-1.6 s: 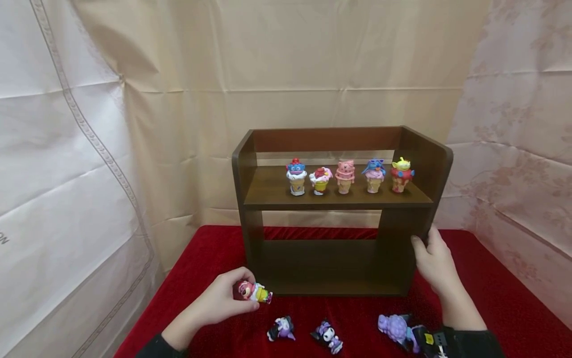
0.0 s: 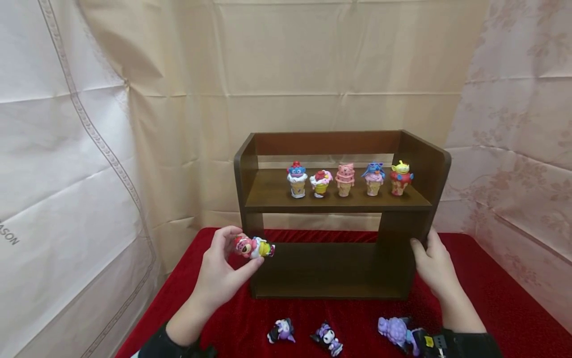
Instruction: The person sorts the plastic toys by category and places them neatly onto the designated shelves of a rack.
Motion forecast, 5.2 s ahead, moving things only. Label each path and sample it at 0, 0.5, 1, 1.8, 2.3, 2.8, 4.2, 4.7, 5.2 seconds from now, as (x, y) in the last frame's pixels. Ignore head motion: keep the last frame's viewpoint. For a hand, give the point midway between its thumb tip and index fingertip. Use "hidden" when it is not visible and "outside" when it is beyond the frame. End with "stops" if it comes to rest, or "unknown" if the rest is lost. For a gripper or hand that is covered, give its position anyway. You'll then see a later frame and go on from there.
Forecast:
pink bear ice cream figurine: (254, 248) (255, 234) (258, 220) (268, 195) (268, 185) (268, 175) (272, 182) stops
left hand: (253, 247) (255, 233) (259, 217) (269, 191) (268, 179) (268, 169) (274, 178) stops

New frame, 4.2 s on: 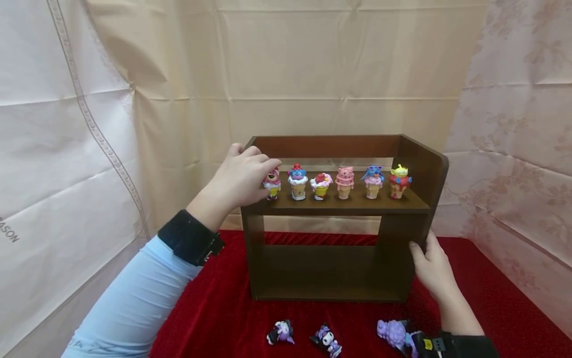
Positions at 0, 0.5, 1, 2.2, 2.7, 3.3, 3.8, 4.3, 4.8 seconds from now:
left hand: (275, 180) (275, 179) (275, 179) (284, 211) (295, 253) (294, 278) (293, 291) (292, 301) (290, 315)

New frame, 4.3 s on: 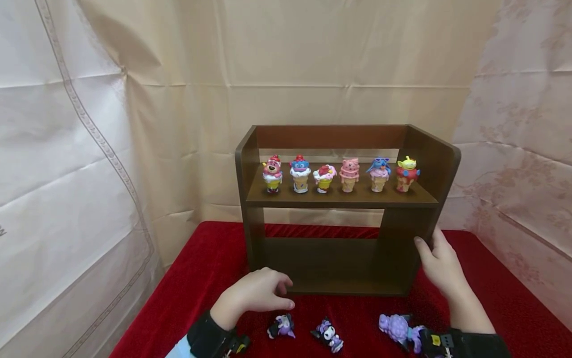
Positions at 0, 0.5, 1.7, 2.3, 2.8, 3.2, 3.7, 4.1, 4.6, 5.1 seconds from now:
black and purple Kuromi figurine: (282, 327) (282, 327) (283, 326) (295, 297) (297, 282) (296, 279) (303, 275) (313, 259) (334, 258) (347, 251)
left hand: (293, 297) (291, 311) (287, 327) (300, 296) (301, 281) (300, 278) (307, 274) (316, 256) (335, 259) (348, 251)

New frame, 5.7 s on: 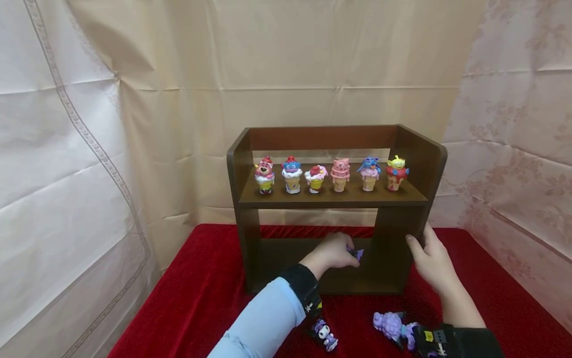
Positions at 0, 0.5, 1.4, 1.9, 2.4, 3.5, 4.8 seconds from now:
black and purple Kuromi figurine: (356, 256) (363, 258) (362, 268) stops
left hand: (356, 258) (358, 263) (357, 273) (352, 270) (358, 272) (358, 263) (347, 276)

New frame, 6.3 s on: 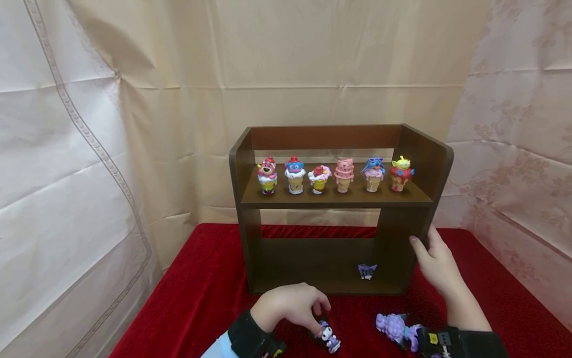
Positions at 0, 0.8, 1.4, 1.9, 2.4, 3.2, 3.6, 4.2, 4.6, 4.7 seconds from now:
Kuromi figurine with striped bow: (327, 336) (327, 336) (328, 335) (332, 331) (333, 334) (335, 336) (336, 327) (341, 303) (340, 295) (340, 291)
left hand: (326, 323) (325, 331) (327, 337) (333, 331) (338, 328) (338, 332) (340, 324) (345, 296) (344, 290) (343, 289)

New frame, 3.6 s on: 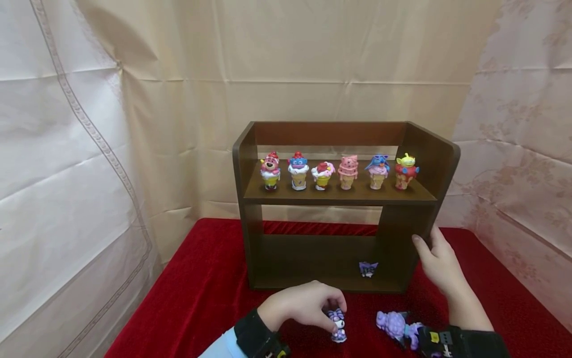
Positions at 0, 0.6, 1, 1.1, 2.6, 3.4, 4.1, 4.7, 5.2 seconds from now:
Kuromi figurine with striped bow: (337, 324) (342, 301) (342, 292) (341, 289) (349, 257) (345, 261) (344, 265) stops
left hand: (341, 321) (346, 293) (345, 288) (344, 286) (350, 254) (348, 258) (348, 265) stops

